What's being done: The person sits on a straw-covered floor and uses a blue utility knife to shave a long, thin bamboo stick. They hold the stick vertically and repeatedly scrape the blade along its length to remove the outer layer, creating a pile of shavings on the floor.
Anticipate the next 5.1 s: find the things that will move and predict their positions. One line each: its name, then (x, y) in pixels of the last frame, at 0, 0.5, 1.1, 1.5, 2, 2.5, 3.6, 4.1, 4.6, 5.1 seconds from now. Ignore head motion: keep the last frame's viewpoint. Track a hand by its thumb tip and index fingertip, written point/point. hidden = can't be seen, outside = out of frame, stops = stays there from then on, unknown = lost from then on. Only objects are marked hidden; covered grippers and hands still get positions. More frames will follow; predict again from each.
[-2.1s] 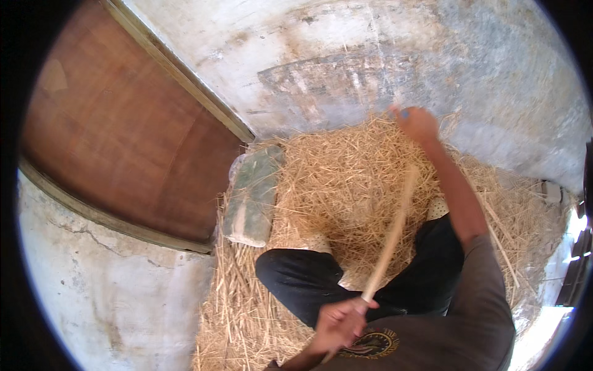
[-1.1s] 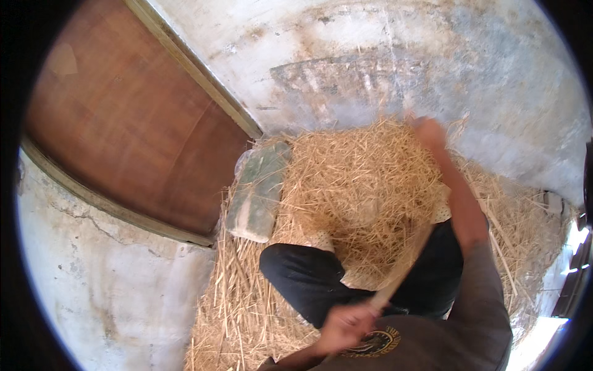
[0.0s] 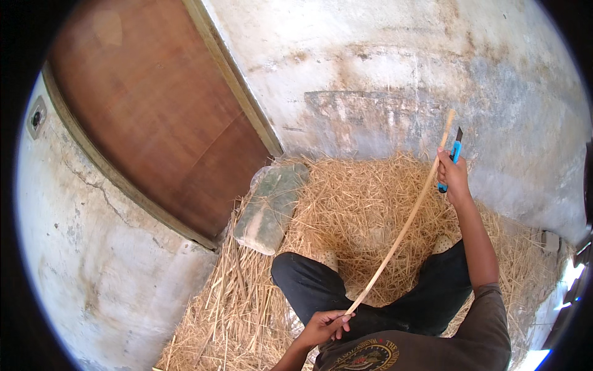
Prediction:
long thin bamboo stick: (398, 241) (366, 225) (369, 218) (369, 220) (365, 219) (355, 211) (374, 221) (367, 219) (379, 231) (368, 229)
blue utility knife: (455, 153) (378, 212) (374, 233) (375, 232) (370, 233) (367, 228) (386, 203) (372, 235) (398, 193) (374, 241)
left hand: (347, 317)/(353, 315) (352, 285)/(358, 277) (360, 273)/(360, 263) (354, 287)/(354, 278) (349, 288)/(349, 275) (346, 281)/(344, 271) (358, 285)/(358, 274) (355, 283)/(356, 281) (358, 292)/(359, 284) (354, 292)/(354, 278)
right hand: (438, 151)/(440, 163) (368, 224)/(390, 214) (367, 241)/(392, 231) (367, 237)/(389, 231) (361, 247)/(384, 234) (359, 239)/(382, 224) (371, 225)/(393, 219) (368, 232)/(392, 226) (379, 214)/(401, 215) (368, 240)/(392, 231)

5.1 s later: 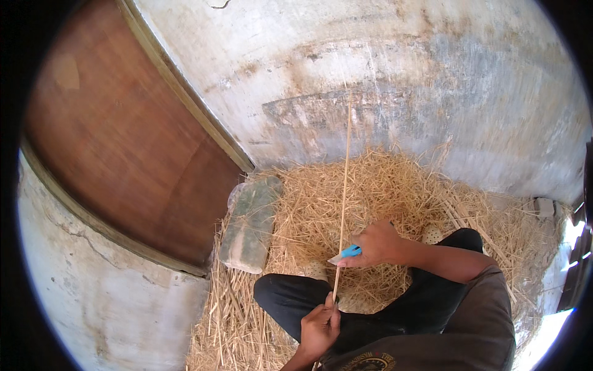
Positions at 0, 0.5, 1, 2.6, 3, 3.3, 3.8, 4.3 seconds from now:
long thin bamboo stick: (341, 241) (349, 245) (380, 257) (336, 235) (343, 235) (339, 226) (333, 226) (338, 227)
blue utility knife: (350, 252) (364, 196) (412, 133) (346, 248) (355, 214) (351, 235) (348, 236) (351, 229)
left hand: (338, 308)/(335, 294) (342, 318)/(342, 312) (340, 341)/(344, 343) (327, 288)/(342, 283) (337, 299)/(345, 290) (337, 298)/(342, 291) (332, 295)/(333, 293) (336, 299)/(335, 295)
right hand: (343, 253)/(369, 238) (352, 210)/(380, 205) (402, 128)/(423, 145) (338, 256)/(363, 241) (342, 233)/(367, 222) (342, 245)/(364, 230) (339, 254)/(366, 233) (340, 243)/(366, 229)

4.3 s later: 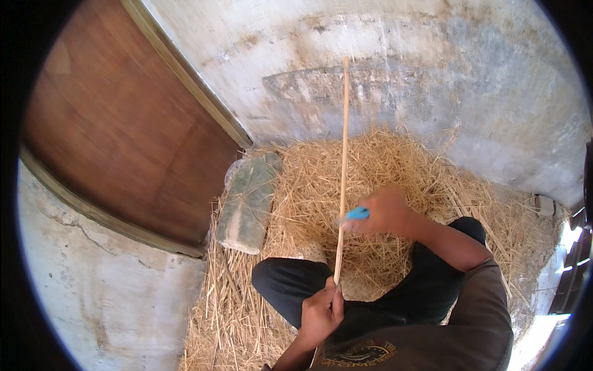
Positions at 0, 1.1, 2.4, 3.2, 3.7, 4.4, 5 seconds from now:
long thin bamboo stick: (343, 211) (353, 231) (331, 275) (348, 219) (342, 218) (349, 222) (355, 227)
blue utility knife: (357, 214) (375, 163) (433, 133) (365, 192) (365, 190) (360, 228) (373, 185)
left hand: (339, 290)/(338, 285) (339, 305)/(338, 296) (323, 341)/(323, 340) (342, 291)/(348, 284) (340, 289)/(341, 290) (341, 301)/(346, 295) (343, 308)/(348, 301)
right hand: (345, 229)/(372, 214) (358, 177)/(386, 179) (414, 127)/(433, 147) (349, 222)/(379, 209) (350, 210)/(380, 198) (351, 234)/(379, 221) (359, 199)/(388, 193)

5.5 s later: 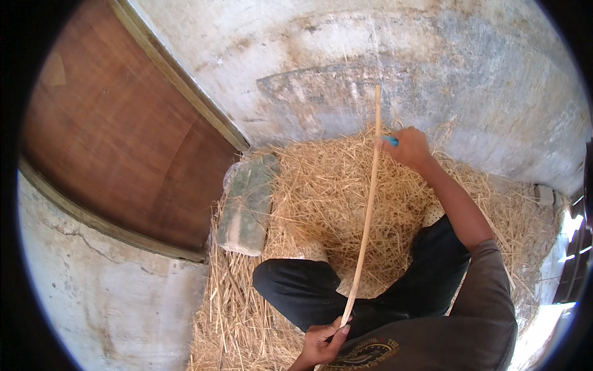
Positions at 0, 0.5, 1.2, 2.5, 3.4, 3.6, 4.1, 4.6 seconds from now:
long thin bamboo stick: (365, 237) (342, 236) (348, 233) (335, 235) (357, 249) (375, 252) (347, 239) (369, 216)
blue utility knife: (390, 141) (380, 161) (362, 195) (351, 213) (372, 114) (403, 95) (425, 169) (399, 149)
left hand: (346, 328)/(350, 321) (337, 314)/(339, 306) (347, 310)/(343, 288) (344, 317)/(335, 295) (350, 336)/(347, 315) (357, 339)/(355, 318) (336, 315)/(337, 298) (348, 279)/(353, 266)
right hand: (377, 137)/(404, 149) (393, 144)/(415, 161) (348, 223)/(377, 210) (338, 239)/(368, 221) (356, 115)/(389, 127) (387, 97)/(414, 109) (406, 133)/(407, 155) (382, 149)/(380, 162)

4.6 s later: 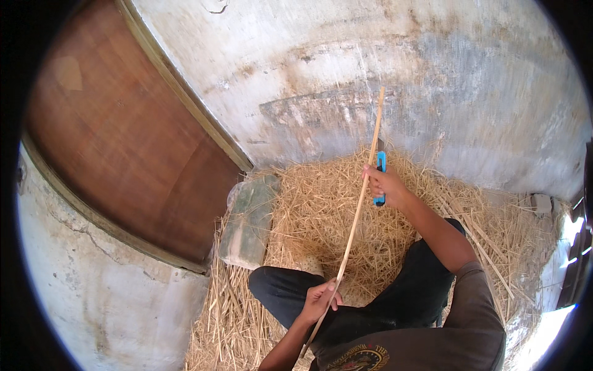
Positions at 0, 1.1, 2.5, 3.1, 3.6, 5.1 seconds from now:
long thin bamboo stick: (354, 227) (324, 229) (330, 239) (353, 258) (268, 197) (285, 212)
blue utility knife: (381, 167) (338, 247) (347, 191) (387, 140) (398, 157) (384, 167)
left hand: (335, 286)/(341, 274) (326, 281)/(323, 266) (327, 302)/(326, 297) (338, 326)/(342, 323) (277, 221)/(281, 209) (272, 233)/(265, 218)
right hand: (365, 167)/(364, 179) (331, 263)/(358, 241) (332, 209)/(363, 202) (376, 144)/(400, 154) (381, 154)/(407, 168) (387, 165)/(387, 161)

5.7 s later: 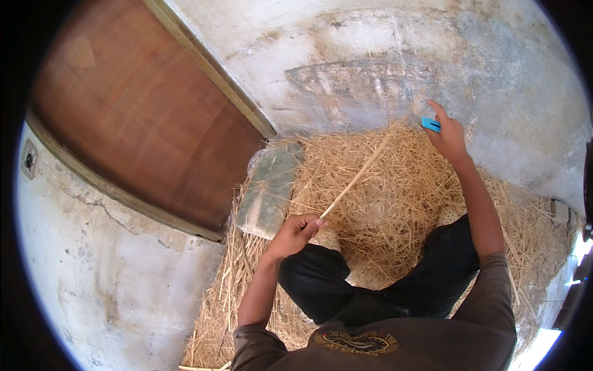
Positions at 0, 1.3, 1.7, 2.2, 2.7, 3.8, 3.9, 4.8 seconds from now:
long thin bamboo stick: (332, 206) (342, 211) (345, 218) (349, 215) (357, 218) (343, 218) (345, 219) (349, 221)
blue utility knife: (431, 124) (361, 193) (405, 140) (378, 175) (380, 158) (374, 190) (368, 200) (365, 200)
left hand: (319, 220)/(326, 224) (345, 229)/(347, 225) (343, 258)/(347, 251) (346, 255)/(348, 248) (347, 274)/(348, 267) (340, 240)/(350, 235) (342, 238)/(351, 234) (349, 259)/(354, 252)
right hand: (424, 129)/(428, 121) (352, 208)/(377, 187) (389, 139)/(410, 149) (367, 186)/(393, 177) (371, 166)/(396, 163) (365, 198)/(390, 195) (359, 210)/(384, 202) (355, 215)/(382, 198)

